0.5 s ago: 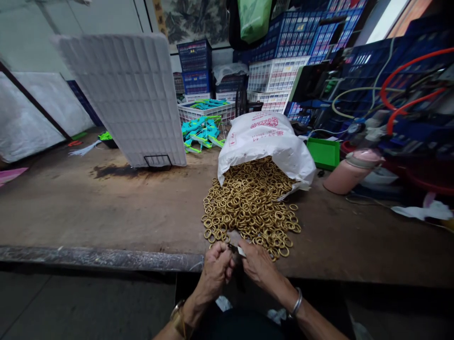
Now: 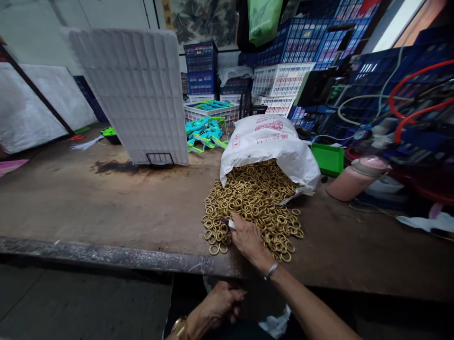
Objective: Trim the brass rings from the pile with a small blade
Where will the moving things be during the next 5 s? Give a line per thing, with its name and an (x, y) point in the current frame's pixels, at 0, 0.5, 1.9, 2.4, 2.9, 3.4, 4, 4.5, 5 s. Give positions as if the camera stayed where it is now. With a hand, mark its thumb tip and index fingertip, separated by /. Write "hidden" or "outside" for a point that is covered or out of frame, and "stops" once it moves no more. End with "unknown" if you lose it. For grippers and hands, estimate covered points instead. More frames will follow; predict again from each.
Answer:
small blade with white handle: (230, 223) (225, 219) (259, 261) (246, 269) (241, 255) (228, 238) (252, 241) (255, 241) (255, 244)
brass ring: hidden hidden (247, 271) (242, 267) (243, 279) (224, 276) hidden hidden hidden
right hand: (236, 229)/(232, 224) (234, 223)/(230, 222) (249, 260)/(248, 269) (254, 279)/(243, 274) (250, 264)/(242, 259) (234, 242)/(232, 239) (244, 245)/(242, 244) (243, 244)/(244, 250) (245, 244)/(245, 255)

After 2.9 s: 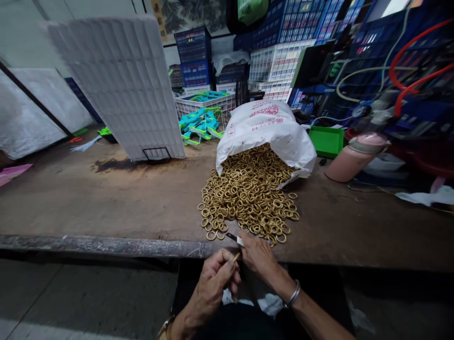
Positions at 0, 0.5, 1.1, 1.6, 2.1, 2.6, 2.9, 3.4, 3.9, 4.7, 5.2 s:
small blade with white handle: (237, 239) (225, 224) (247, 225) (249, 224) (249, 227) (237, 239) (231, 241) (228, 229) (235, 230) (231, 233) (233, 228)
brass ring: (236, 258) (218, 257) hidden hidden hidden hidden hidden hidden hidden hidden hidden
brass ring: hidden hidden (233, 232) (235, 234) (235, 235) (228, 237) (223, 240) (203, 257) (207, 252) hidden hidden
left hand: (232, 257)/(233, 265) (219, 252)/(223, 250) (231, 238)/(233, 231) (235, 237)/(240, 239) (232, 231)/(231, 240) (230, 233)/(227, 241) (223, 239)/(225, 250) (208, 236)/(210, 239) (212, 235)/(213, 236) (223, 241)/(226, 246) (221, 237)/(222, 250)
right hand: (245, 246)/(238, 243) (230, 227)/(229, 225) (239, 229)/(238, 229) (237, 228)/(238, 233) (239, 228)/(240, 238) (243, 244)/(232, 238) (240, 245)/(231, 240) (230, 230)/(230, 229) (230, 233)/(229, 236) (222, 235)/(222, 243) (225, 231)/(226, 244)

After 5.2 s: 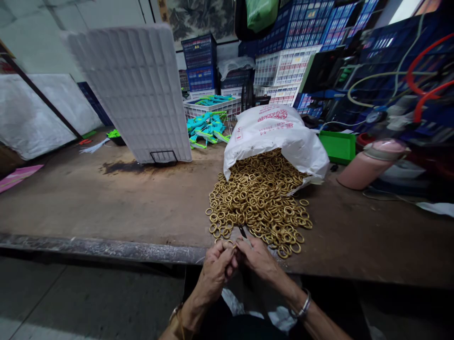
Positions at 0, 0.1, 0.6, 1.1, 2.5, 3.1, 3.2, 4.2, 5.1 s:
small blade with white handle: (245, 236) (246, 238) (239, 249) (244, 246) (237, 253) (230, 244) (229, 242) (244, 243) (240, 242)
brass ring: (233, 246) (234, 247) (230, 249) (229, 253) (224, 265) (199, 264) (199, 263) hidden hidden
brass ring: hidden hidden hidden hidden (229, 247) hidden hidden (234, 260) (232, 259)
left hand: (233, 245)/(234, 259) (233, 244)/(234, 258) (234, 251)/(231, 262) (233, 254)/(231, 264) (230, 261)/(227, 271) (206, 251)/(208, 247) (206, 251)/(209, 248) (231, 259)/(237, 259) (234, 257)/(234, 265)
right hand: (237, 239)/(238, 252) (238, 241)/(239, 251) (246, 258)/(238, 255) (234, 245)/(234, 255) (247, 260)/(238, 257) (234, 247)/(232, 243) (234, 247)/(231, 243) (235, 262)/(237, 257) (231, 249)/(234, 260)

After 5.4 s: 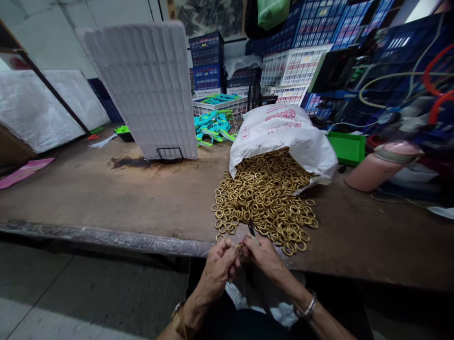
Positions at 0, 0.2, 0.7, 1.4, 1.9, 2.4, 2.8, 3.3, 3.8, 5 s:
small blade with white handle: (253, 232) (242, 252) (241, 251) (236, 253) (234, 242) (219, 242) (231, 237) (240, 236) (243, 233) (236, 246)
bunch of brass rings: hidden hidden hidden hidden (185, 259) (180, 257) (198, 255) hidden hidden hidden
brass ring: (240, 249) (235, 249) (233, 251) (226, 253) (190, 237) (183, 241) hidden hidden hidden hidden
brass ring: hidden hidden hidden hidden hidden hidden (226, 236) (229, 244) (233, 243) (227, 243)
left hand: (238, 246)/(237, 254) (239, 245)/(234, 251) (236, 248)/(232, 256) (228, 249)/(224, 257) (188, 237)/(191, 244) (182, 236)/(187, 230) (202, 236)/(202, 241) (228, 239)/(228, 243) (229, 239)/(230, 246) (229, 239)/(227, 247)
right hand: (243, 238)/(244, 250) (247, 257)/(240, 256) (250, 257)/(241, 252) (243, 260)/(232, 256) (242, 247)/(234, 244) (225, 244)/(221, 240) (232, 240)/(229, 242) (228, 241)/(232, 246) (233, 235)/(235, 250) (245, 254)/(235, 249)

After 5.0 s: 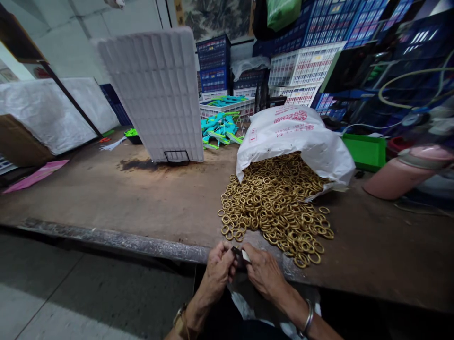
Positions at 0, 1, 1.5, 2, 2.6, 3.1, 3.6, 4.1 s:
small blade with white handle: (243, 254) (244, 241) (240, 238) (240, 236) (257, 240) (253, 247) (250, 245) (254, 241)
brass ring: (235, 252) (201, 238) hidden hidden hidden hidden hidden hidden
left hand: (236, 248)/(234, 255) (199, 233)/(201, 238) (203, 235)/(205, 239) (209, 240)/(207, 243) (238, 244)/(240, 245) (236, 249)/(234, 259) (241, 254)/(243, 263) (241, 250)/(241, 259)
right hand: (254, 264)/(243, 258) (245, 244)/(242, 240) (247, 241)/(242, 238) (247, 240)/(244, 238) (245, 248)/(248, 252) (240, 247)/(245, 255) (239, 246)/(240, 256) (244, 243)/(246, 255)

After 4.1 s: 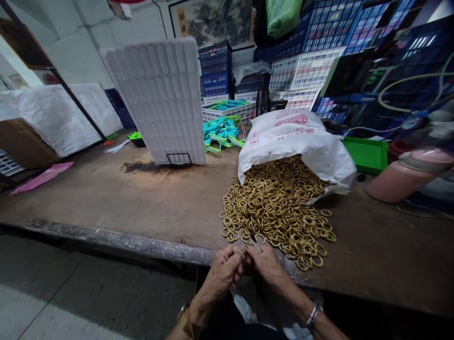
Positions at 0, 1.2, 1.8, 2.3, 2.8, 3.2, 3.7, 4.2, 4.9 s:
small blade with white handle: (256, 243) (258, 241) (256, 240) (257, 241) (268, 245) (276, 244) (268, 249) (267, 244) (262, 245)
brass ring: (243, 251) (253, 284) hidden hidden hidden hidden hidden hidden hidden
left hand: (243, 251)/(243, 261) (255, 281)/(250, 291) (261, 293)/(258, 309) (258, 281)/(262, 292) (269, 287)/(271, 297) (251, 253)/(247, 250) (254, 253)/(253, 262) (256, 253)/(257, 263) (255, 255)/(256, 264)
right hand: (246, 245)/(248, 257) (262, 244)/(259, 240) (266, 244)/(262, 242) (267, 247)/(262, 243) (259, 247)/(262, 255) (262, 247)/(263, 253) (257, 247)/(258, 254) (257, 244)/(259, 257) (253, 247)/(256, 260)

